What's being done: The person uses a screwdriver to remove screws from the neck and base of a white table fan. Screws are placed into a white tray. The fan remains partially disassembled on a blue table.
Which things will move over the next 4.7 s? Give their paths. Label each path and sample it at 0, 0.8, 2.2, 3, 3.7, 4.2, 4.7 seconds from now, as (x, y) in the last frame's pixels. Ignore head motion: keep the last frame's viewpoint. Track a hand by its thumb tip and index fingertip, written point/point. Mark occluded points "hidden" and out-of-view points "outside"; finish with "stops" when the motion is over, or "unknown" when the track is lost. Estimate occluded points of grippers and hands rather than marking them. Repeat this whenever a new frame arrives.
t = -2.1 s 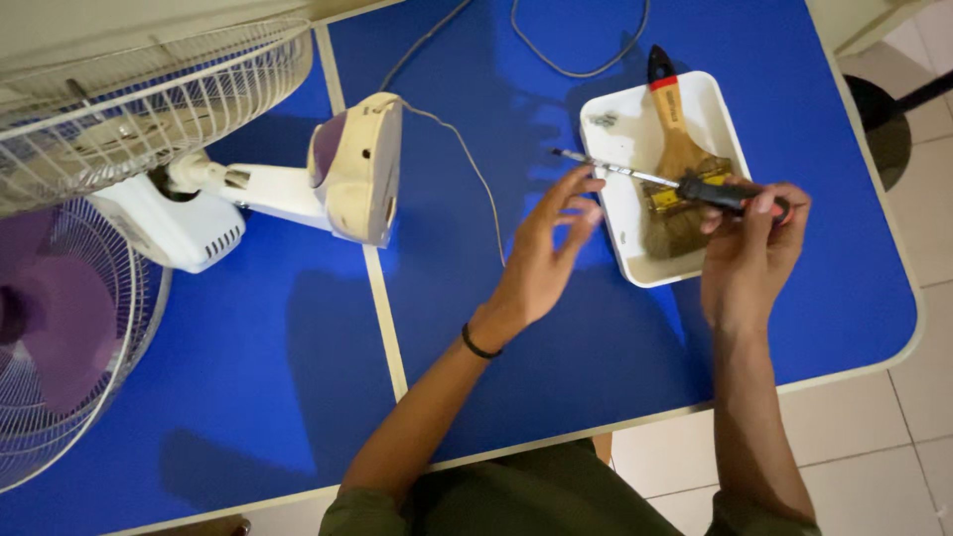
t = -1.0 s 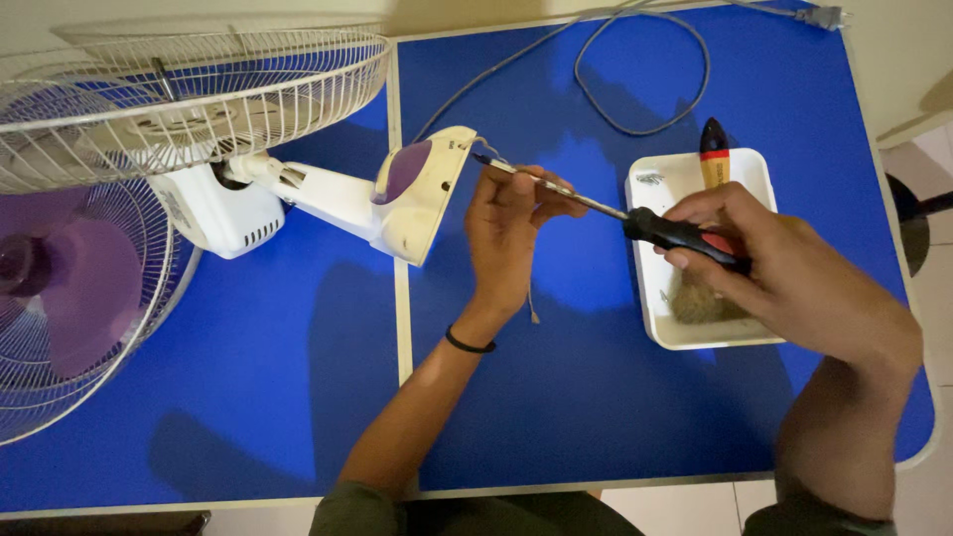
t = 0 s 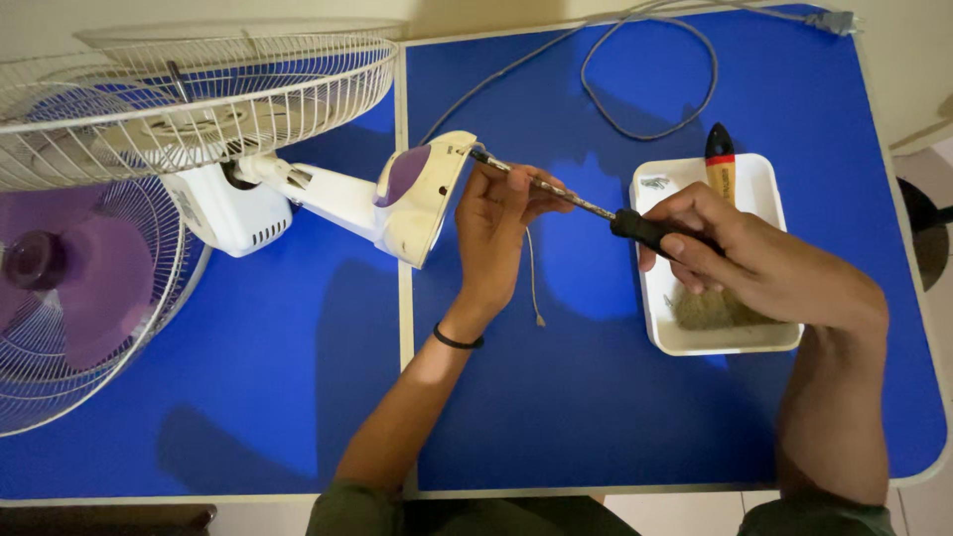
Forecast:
right hand: (669, 243)/(650, 235) (664, 253)/(650, 246) (662, 251)/(646, 246) (654, 252)/(640, 248) (642, 243)/(620, 270) (637, 255)/(621, 252) (634, 263)/(622, 241)

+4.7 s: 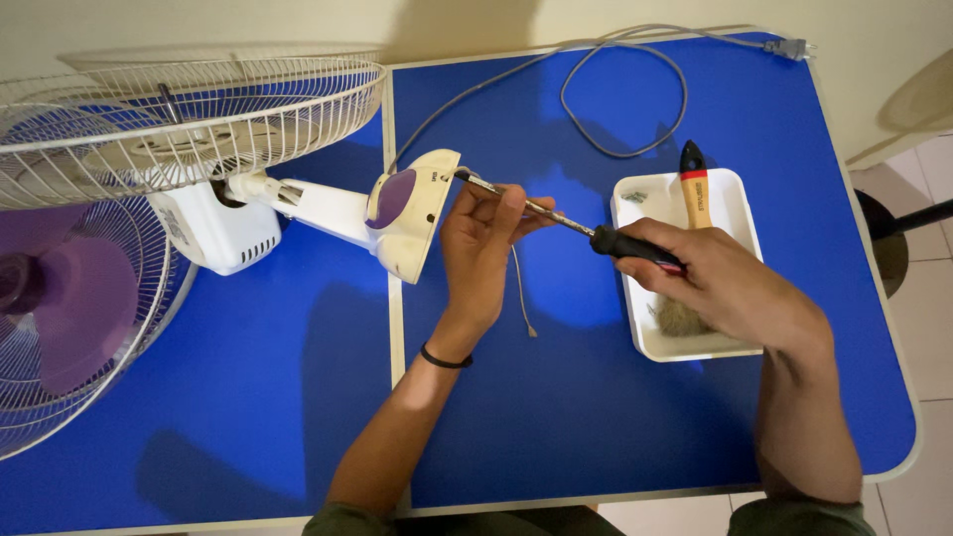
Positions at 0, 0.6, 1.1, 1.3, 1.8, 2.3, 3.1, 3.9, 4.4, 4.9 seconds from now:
left hand: (513, 194)/(521, 195) (514, 197)/(520, 193) (521, 201)/(524, 194) (541, 216)/(540, 211) (543, 219)/(544, 212) (540, 219)/(543, 208) stops
right hand: (625, 271)/(612, 251) (625, 253)/(612, 269) (667, 256)/(642, 293) (662, 267)/(638, 277) (649, 285)/(649, 249) (665, 279)/(650, 261) (656, 278)/(660, 248) (667, 274)/(668, 244) (658, 276)/(684, 238) (659, 277)/(678, 250)

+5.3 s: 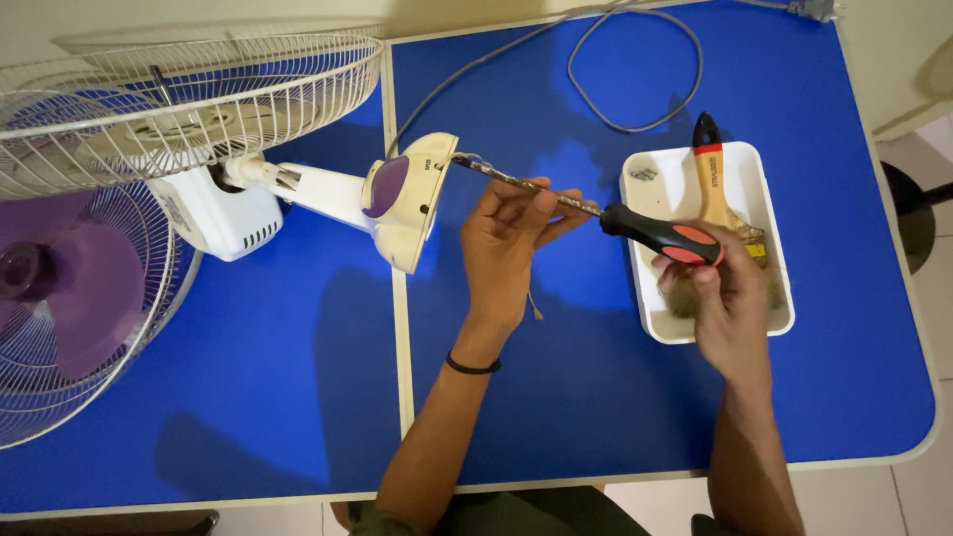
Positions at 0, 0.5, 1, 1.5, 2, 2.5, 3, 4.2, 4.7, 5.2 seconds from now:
left hand: (547, 197)/(548, 186) (552, 198)/(552, 188) (549, 200)/(555, 180) (546, 198)/(551, 182) (547, 197)/(548, 186) (548, 198)/(547, 178) (546, 202)/(550, 184) (534, 195)/(537, 183) (528, 193)/(534, 167) (529, 192)/(535, 179)
right hand: (691, 257)/(680, 225) (679, 262)/(692, 221) (676, 263)/(692, 228) (693, 260)/(684, 225) (672, 267)/(701, 228) (669, 263)/(684, 227) (668, 263)/(667, 229) (650, 274)/(678, 237) (660, 268)/(671, 233) (652, 273)/(674, 235)

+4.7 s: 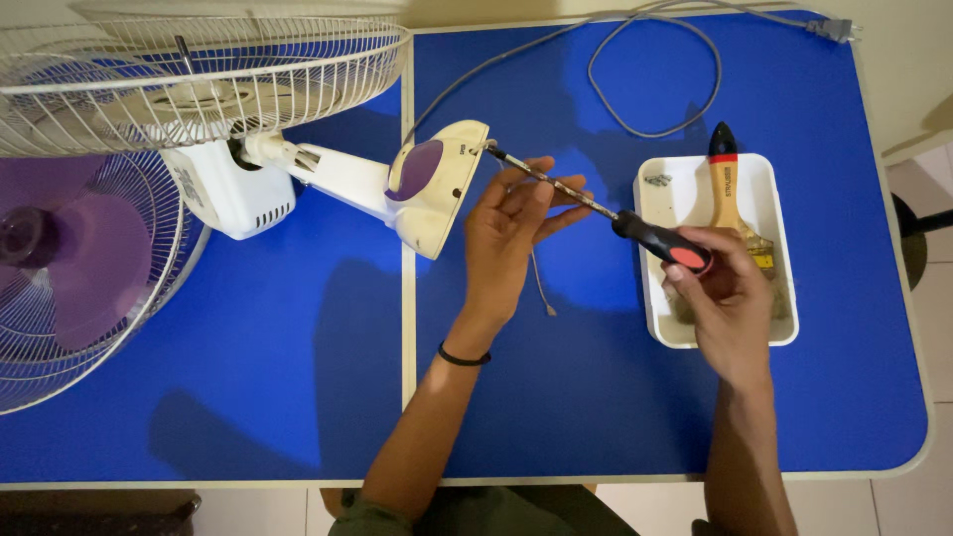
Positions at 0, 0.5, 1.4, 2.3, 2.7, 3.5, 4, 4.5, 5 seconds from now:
black and red screwdriver: (616, 220) (615, 224) (658, 222) (791, 298) (790, 294) (785, 292) (781, 296) (682, 289) (578, 296)
left hand: (545, 189)/(551, 164) (546, 189)/(551, 176) (507, 177)/(548, 177) (665, 276)/(663, 270) (674, 295)/(680, 290) (684, 286)/(675, 276) (675, 273)/(677, 257) (578, 262)/(598, 248) (478, 260)/(499, 254)
right hand: (670, 270)/(683, 235) (661, 275)/(686, 237) (724, 257)/(742, 232) (900, 314)/(877, 300) (893, 320)/(877, 308) (884, 315)/(866, 302) (875, 324)/(864, 316) (767, 300)/(769, 296) (611, 328)/(625, 303)

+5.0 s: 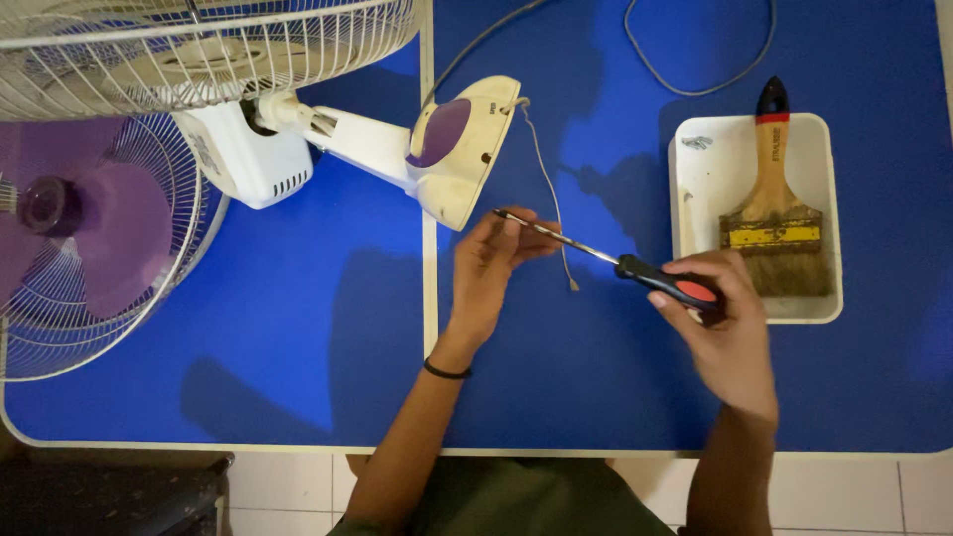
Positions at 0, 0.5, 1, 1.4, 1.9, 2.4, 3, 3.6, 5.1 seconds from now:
black and red screwdriver: (618, 264) (581, 263) (572, 264) (570, 265) (570, 263) (569, 267) (570, 259) stops
left hand: (513, 221)/(535, 216) (480, 227)/(503, 219) (472, 224)/(495, 214) (471, 226)/(495, 215) (471, 226)/(493, 218) (481, 228)/(498, 223) (479, 226)/(492, 224) (476, 226)/(490, 223) (434, 216)/(483, 216)
right hand: (653, 299)/(671, 272) (618, 294)/(627, 269) (611, 292)/(615, 270) (613, 289)/(612, 268) (618, 281)/(608, 267) (630, 268)/(602, 273) (625, 249)/(603, 252) (615, 253)/(601, 268) (611, 277)/(592, 266)

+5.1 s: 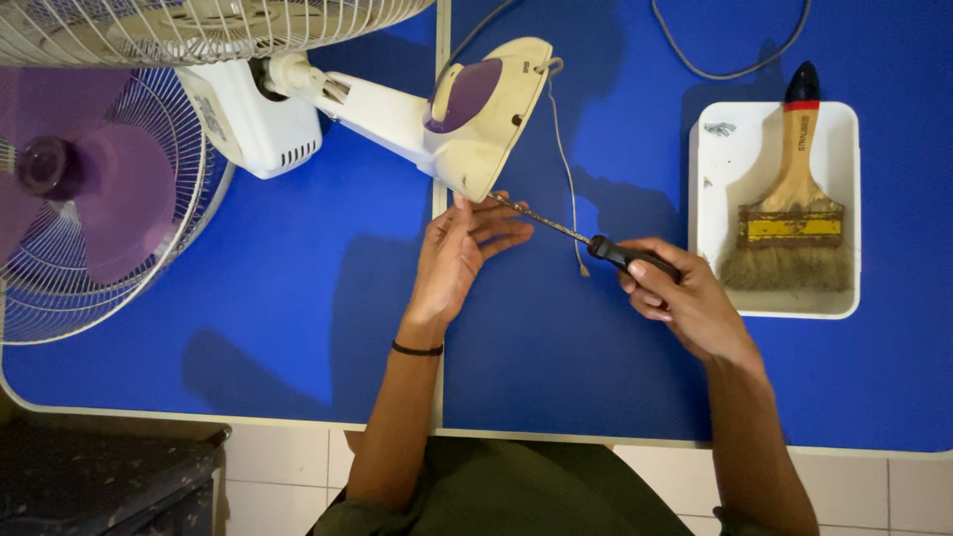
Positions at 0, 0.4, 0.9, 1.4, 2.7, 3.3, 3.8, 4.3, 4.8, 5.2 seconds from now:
left hand: (458, 196)/(506, 198) (462, 195)/(509, 198) (461, 196)/(510, 198) (472, 203)/(512, 198) (537, 217)/(546, 219) (534, 220)/(550, 217) (541, 223)/(552, 223) (541, 226)/(550, 223) (542, 227)/(553, 222) (542, 225)/(545, 214)
right hand: (633, 265)/(613, 254) (634, 266)/(619, 253) (627, 268)/(617, 249) (619, 272)/(623, 243) (620, 273)/(616, 239) (636, 276)/(625, 252) (633, 285)/(635, 250) (646, 281)/(631, 259) (662, 274)/(638, 252) (658, 268)/(632, 257)

